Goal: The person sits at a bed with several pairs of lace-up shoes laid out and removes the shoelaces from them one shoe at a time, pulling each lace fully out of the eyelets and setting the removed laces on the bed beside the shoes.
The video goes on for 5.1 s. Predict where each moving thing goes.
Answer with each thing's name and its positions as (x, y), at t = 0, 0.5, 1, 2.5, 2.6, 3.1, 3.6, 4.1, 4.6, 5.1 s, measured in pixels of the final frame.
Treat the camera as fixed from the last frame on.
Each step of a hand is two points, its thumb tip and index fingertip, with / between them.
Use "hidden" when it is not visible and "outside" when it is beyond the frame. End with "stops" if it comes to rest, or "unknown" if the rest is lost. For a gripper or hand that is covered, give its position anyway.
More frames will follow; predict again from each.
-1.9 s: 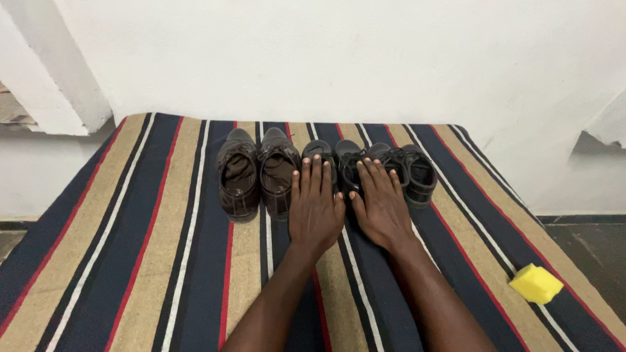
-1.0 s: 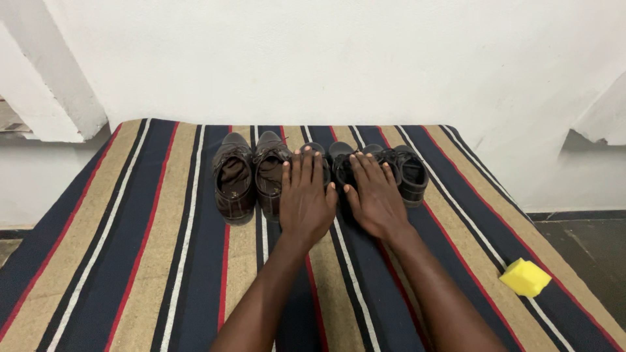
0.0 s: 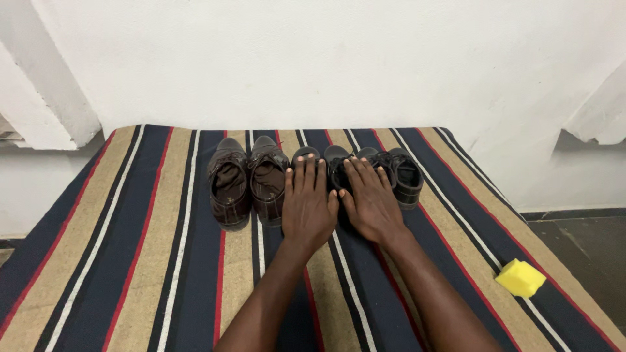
brown leather shoe: (229, 184) (229, 184) (229, 184) (229, 173) (229, 173) (221, 167) (212, 167) (212, 176) stops
brown leather shoe: (268, 181) (268, 181) (268, 181) (270, 171) (269, 172) (259, 166) (250, 163) stops
black lace-up shoe: (306, 154) (306, 154) (306, 154) (308, 182) (308, 182) (303, 165) (290, 174) (292, 172) (288, 158) (288, 157)
black lace-up shoe: (336, 169) (336, 169) (336, 169) (340, 169) (340, 168) (335, 151) (319, 158) (320, 170) (319, 162) (320, 163)
black lace-up shoe: (376, 160) (376, 160) (376, 160) (376, 160) (376, 160) (376, 160) (376, 160) (376, 160) (373, 173) (350, 160)
black lace-up shoe: (406, 179) (406, 179) (403, 167) (406, 177) (406, 177) (406, 177) (406, 177) (406, 177) (403, 167) (377, 158)
left hand: (333, 190)/(318, 159) (340, 200)/(326, 167) (356, 228)/(357, 207) (286, 218)/(267, 192) (285, 220)/(266, 199) (274, 207)/(253, 183) (266, 205)/(245, 188) (299, 199)/(278, 158) (314, 191)/(316, 171) (309, 194)/(315, 175)
right hand: (343, 191)/(349, 161) (354, 194)/(360, 165) (394, 201)/(397, 175) (327, 212)/(321, 184) (324, 204)/(324, 185) (320, 185)/(323, 173) (305, 191)/(308, 175) (337, 183)/(348, 162) (380, 200)/(388, 187) (360, 187)/(366, 178)

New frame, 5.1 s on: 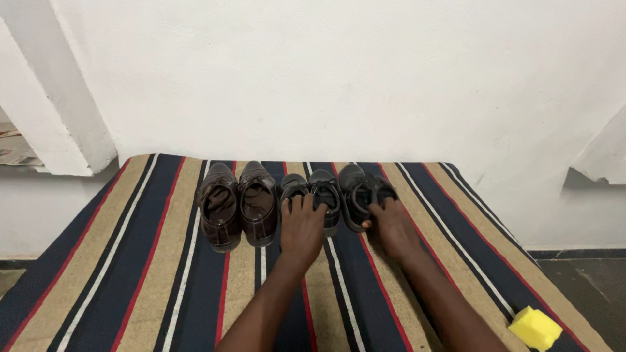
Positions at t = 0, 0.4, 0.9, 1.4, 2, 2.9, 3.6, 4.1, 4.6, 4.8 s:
black lace-up shoe: (294, 189) (294, 189) (295, 208) stops
black lace-up shoe: (382, 193) (384, 194) (384, 198) (395, 205) (390, 243) stops
black sock: hidden hidden hidden hidden hidden hidden (438, 233) (506, 229) (459, 274) (466, 227)
left hand: (314, 226)/(321, 207) (315, 226)/(320, 210) (352, 231)/(351, 204) (358, 235)/(360, 206) (374, 247)/(368, 231) (383, 247)/(373, 244) stops
right hand: (366, 221)/(371, 212) (365, 225)/(371, 211) (383, 220)/(390, 202) (396, 225)/(403, 219) (412, 235)/(413, 237) (389, 244)/(404, 240) (480, 230)/(482, 237) (518, 204)/(533, 193) (451, 283)/(448, 256) (469, 234)/(467, 217)

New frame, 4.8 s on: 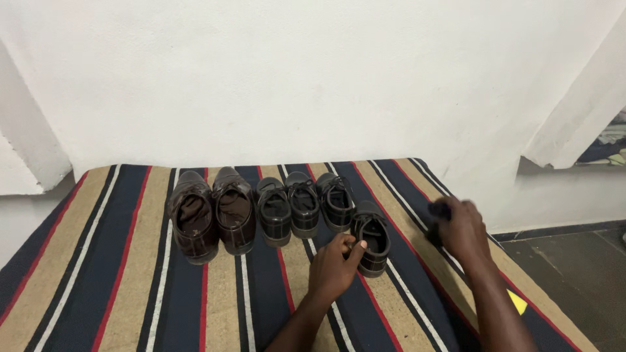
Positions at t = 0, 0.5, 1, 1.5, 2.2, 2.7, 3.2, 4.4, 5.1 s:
black lace-up shoe: (370, 239) (370, 239) (368, 239) (368, 242) (366, 241) (368, 244) (366, 245) (357, 242) (355, 251)
black sock: (437, 217) (414, 215) (432, 234) stops
black shoelace: (367, 218) (367, 218) (368, 220) (380, 207) (369, 217) (370, 224) (372, 221) (366, 217) (369, 227)
left hand: (364, 243)/(352, 243) (361, 242)/(352, 243) (351, 235)/(348, 232) (360, 216)/(364, 207) (342, 173)/(339, 176) (366, 215)/(363, 216) (365, 214)/(363, 219) (298, 168)/(291, 161) (363, 222)/(365, 219)
right hand: (439, 224)/(437, 208) (410, 214)/(412, 200) (377, 214)/(377, 214) (397, 198)/(398, 194) (418, 206)/(411, 202) (371, 224)/(373, 224) (375, 217)/(376, 221) (413, 195)/(404, 204) (369, 236)/(376, 227)

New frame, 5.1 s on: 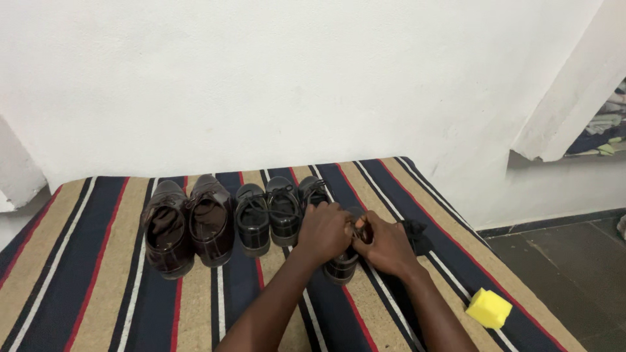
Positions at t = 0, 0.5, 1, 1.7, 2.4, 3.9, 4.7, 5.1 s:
black shoelace: (352, 231) (355, 230) (348, 218) (337, 234) (322, 228) (351, 239) (353, 232) (351, 233)
left hand: (349, 226)/(351, 221) (351, 227)/(344, 228) (339, 197)/(337, 195) (327, 217)/(321, 220) (256, 176)/(249, 172) (350, 227)/(350, 226) (348, 228)/(344, 226) (346, 221)/(345, 224)
right hand: (355, 239)/(362, 230) (361, 243)/(364, 228) (362, 242)/(363, 226) (348, 245)/(354, 230) (353, 228)/(356, 229) (360, 246)/(367, 240) (362, 222)/(363, 236) (357, 233)/(358, 236)

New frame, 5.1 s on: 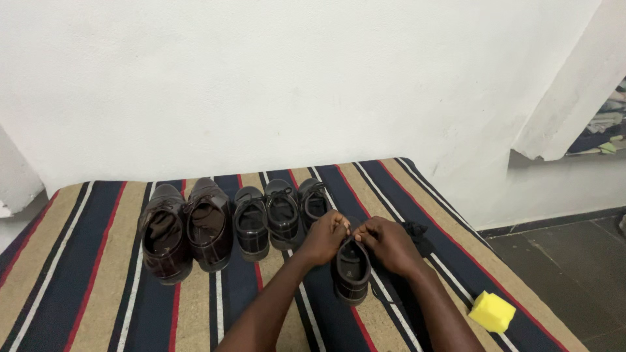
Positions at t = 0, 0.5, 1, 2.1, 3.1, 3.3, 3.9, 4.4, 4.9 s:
black shoelace: (351, 235) (351, 233) (345, 233) (343, 232) (338, 225) (320, 191) (353, 235) (368, 225) (485, 176)
left hand: (346, 224)/(345, 226) (342, 218)/(340, 220) (325, 200)/(323, 204) (311, 199)/(308, 216) (333, 204)/(331, 216) (305, 183)/(311, 196) (342, 246)/(331, 246) stops
right hand: (357, 235)/(358, 238) (362, 227)/(360, 236) (370, 218)/(364, 220) (375, 228)/(378, 229) (359, 231)/(361, 233) (361, 228)/(363, 231) (368, 225)/(360, 224) (385, 210)/(385, 211) (531, 156)/(528, 150)

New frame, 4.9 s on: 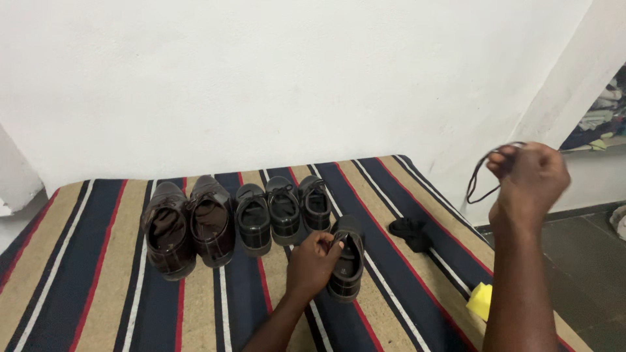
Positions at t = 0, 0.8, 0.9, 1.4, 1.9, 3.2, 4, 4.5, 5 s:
black lace-up shoe: (314, 203) (314, 203) (314, 203) (314, 203) (314, 203) (320, 202) (328, 236) stops
black lace-up shoe: (346, 259) (348, 257) (347, 257) (351, 255) (367, 216) (360, 195) stops
black shoelace: (481, 171) (439, 240) (437, 240) hidden hidden (436, 245) stops
black shoelace: (314, 187) (314, 187) (314, 187) (314, 187) (314, 187) (314, 187) (326, 215) stops
left hand: (342, 243)/(332, 241) (344, 245)/(334, 239) (344, 248)/(333, 239) (342, 246)/(335, 234) (337, 239)/(336, 237) (305, 230)/(301, 220) (312, 235)/(309, 221) (310, 235)/(308, 233) (290, 223)/(294, 225)
right hand: (525, 152)/(522, 146) (431, 231)/(439, 214) (430, 244)/(439, 217) (385, 234)/(402, 220) (388, 216)/(390, 210) (332, 237)/(341, 230) (338, 213)/(334, 201) (342, 214)/(340, 208) (352, 206)/(355, 209)

